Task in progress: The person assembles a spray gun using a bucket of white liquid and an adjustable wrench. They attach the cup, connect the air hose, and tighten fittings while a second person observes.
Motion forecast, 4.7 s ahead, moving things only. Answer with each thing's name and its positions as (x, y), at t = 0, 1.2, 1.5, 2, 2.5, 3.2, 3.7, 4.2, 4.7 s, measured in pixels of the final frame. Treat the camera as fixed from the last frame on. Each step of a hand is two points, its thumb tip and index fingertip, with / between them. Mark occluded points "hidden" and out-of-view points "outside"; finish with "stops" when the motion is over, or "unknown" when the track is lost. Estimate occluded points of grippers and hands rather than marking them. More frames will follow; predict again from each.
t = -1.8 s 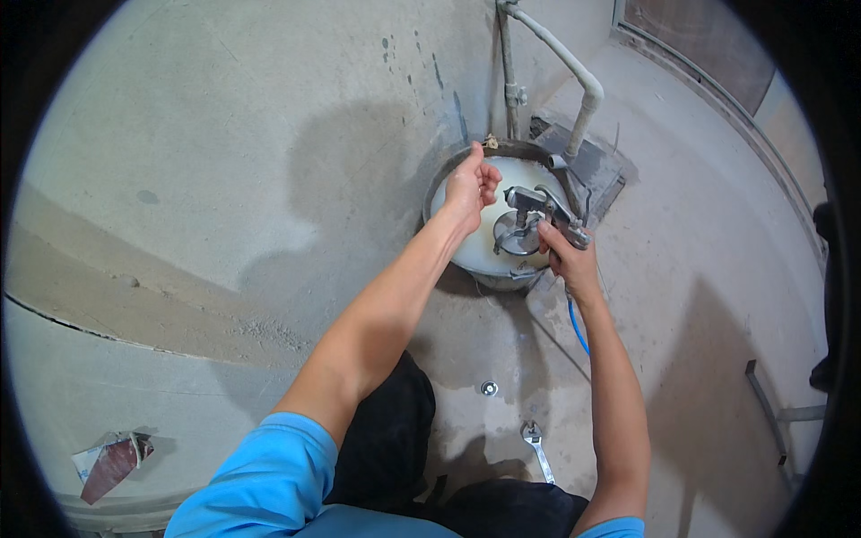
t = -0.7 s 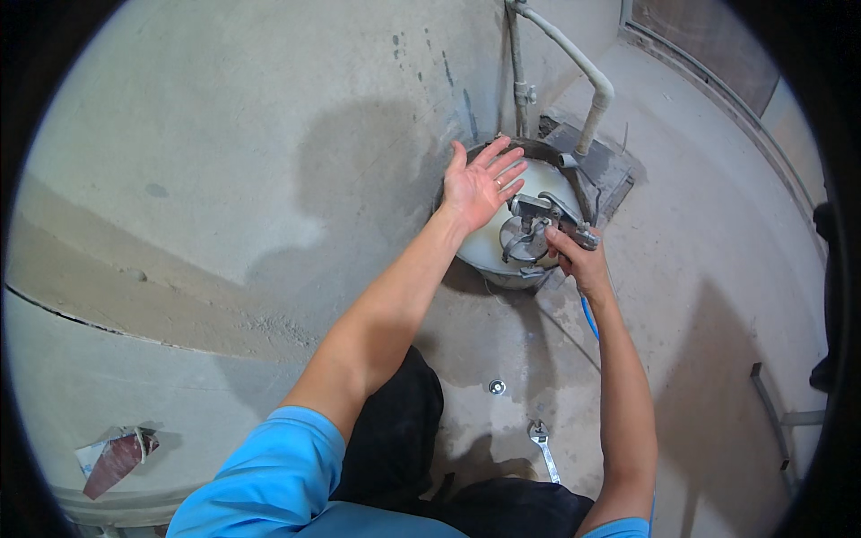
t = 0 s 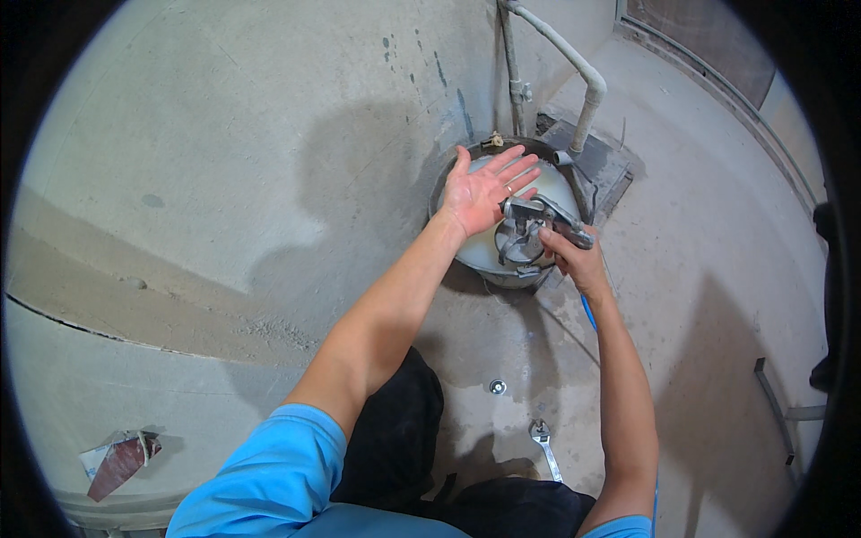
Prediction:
metal spray gun with blue air hose: (541, 225) (552, 206) (554, 203) (544, 178) (544, 173) (549, 167) (544, 176) stops
left hand: (457, 145)/(523, 150) (465, 167)/(479, 174) (472, 169)/(484, 177) (477, 171)/(482, 175) (477, 173)/(482, 177) (496, 196)/(524, 212) (486, 204)/(507, 220) stops
right hand: (541, 232)/(548, 247) (555, 215)/(554, 232) (556, 213)/(556, 231) (542, 184)/(541, 195) (540, 177)/(540, 190) (543, 173)/(540, 186) (541, 183)/(538, 194) (550, 185)/(545, 198) (546, 190)/(545, 205)

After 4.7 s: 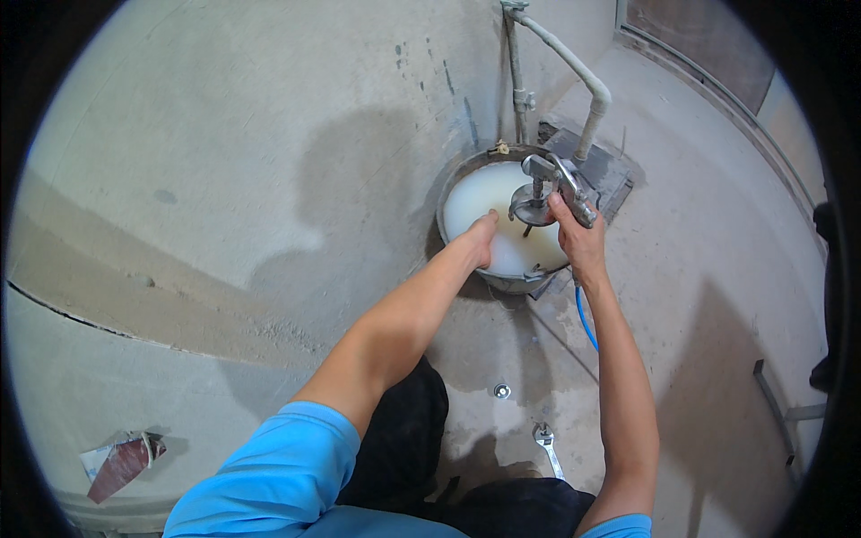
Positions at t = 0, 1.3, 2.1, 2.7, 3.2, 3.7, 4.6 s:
metal spray gun with blue air hose: (556, 187) (571, 192) (688, 198) (707, 201) (703, 203) (682, 200) (563, 201)
left hand: (492, 210)/(516, 226) (493, 208)/(513, 226) (584, 205)/(585, 218) (585, 211)/(583, 222) (600, 192)/(599, 207) (617, 213)/(622, 216) (547, 284)/(522, 285)
right hand: (553, 196)/(551, 212) (567, 201)/(563, 205) (736, 225)/(677, 190) (755, 231)/(699, 191) (735, 213)/(703, 199) (710, 214)/(692, 215) (560, 215)/(558, 217)

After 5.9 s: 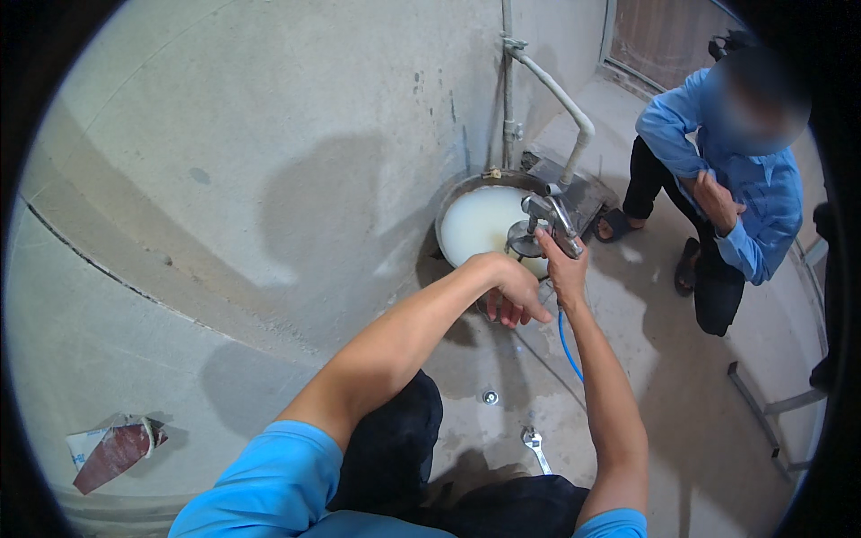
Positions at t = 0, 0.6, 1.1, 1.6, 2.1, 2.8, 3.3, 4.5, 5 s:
metal spray gun with blue air hose: (549, 225) (552, 226) (557, 232) (557, 231) (556, 231) (577, 221) (585, 238) (596, 250) (597, 261)
left hand: (548, 324)/(518, 323) (548, 326)/(516, 325) (529, 245)/(521, 250) (529, 210)/(533, 208) (536, 207)/(538, 209) (538, 182)/(538, 190) (570, 205)/(569, 199) (582, 218)/(584, 219) (588, 223)/(591, 218)
right hand: (540, 232)/(543, 234) (544, 234)/(548, 238) (552, 241)/(555, 250) (558, 241)/(560, 254) (560, 240)/(560, 249) (599, 226)/(570, 229) (619, 235)/(584, 244) (625, 240)/(591, 241) (624, 245)/(593, 249)

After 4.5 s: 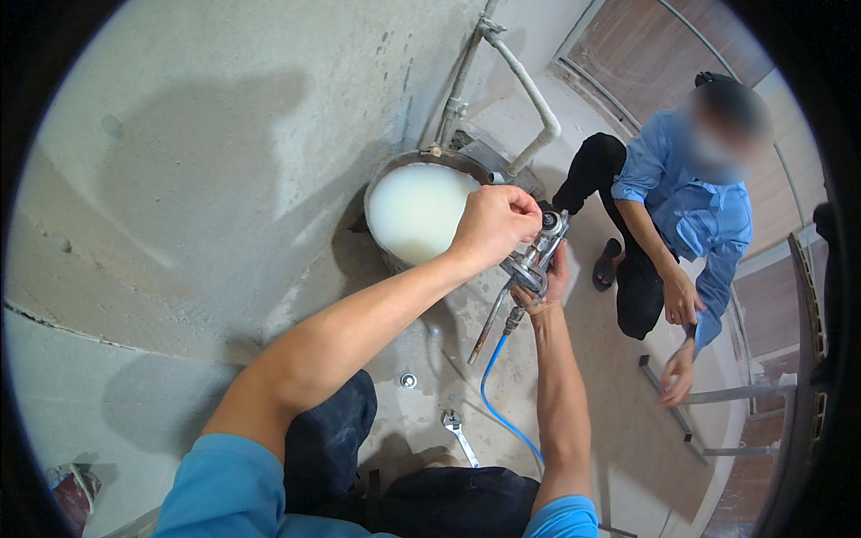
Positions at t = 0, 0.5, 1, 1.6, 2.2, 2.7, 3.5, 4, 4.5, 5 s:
metal spray gun with blue air hose: (541, 249) (540, 260) (538, 263) (585, 255) (623, 278) stops
left hand: (537, 219)/(537, 220) (543, 224)/(545, 220) (543, 231)/(544, 220) (514, 178)/(510, 182) (473, 202)/(467, 205) (480, 207)/(477, 197) (449, 223)/(445, 216) (445, 220)/(442, 214) (441, 216)/(439, 212) (438, 216)/(436, 212)
right hand: (565, 241)/(532, 238) (563, 245)/(534, 246) (561, 250)/(534, 262) (606, 252)/(576, 236) (562, 288)/(563, 295) (495, 332)/(494, 336) (523, 319)/(522, 323) (512, 317)/(511, 322) stops

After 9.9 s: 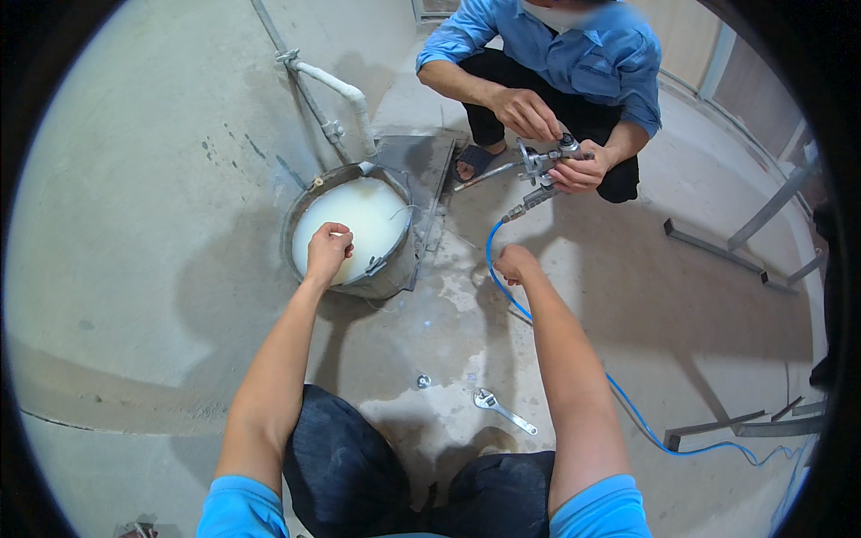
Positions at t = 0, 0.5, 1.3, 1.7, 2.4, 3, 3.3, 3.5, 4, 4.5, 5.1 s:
left hand: (350, 235)/(348, 232) (350, 236)/(348, 232) (349, 234)/(348, 231) (351, 234)/(348, 231) (358, 229)/(355, 227) (355, 229)/(353, 227) (356, 231)/(353, 229) (357, 232)/(354, 229) (355, 234)/(352, 230) (388, 224)/(384, 219) (426, 296)/(421, 292)
right hand: (501, 266)/(506, 273) (502, 265)/(505, 272) (507, 266)/(511, 270) (508, 267)/(511, 275) (500, 266)/(508, 274) (497, 265)/(505, 275) (498, 266)/(504, 276) (498, 266)/(504, 275) (494, 266)/(502, 276) (481, 276)/(489, 281) (431, 303)/(429, 290)

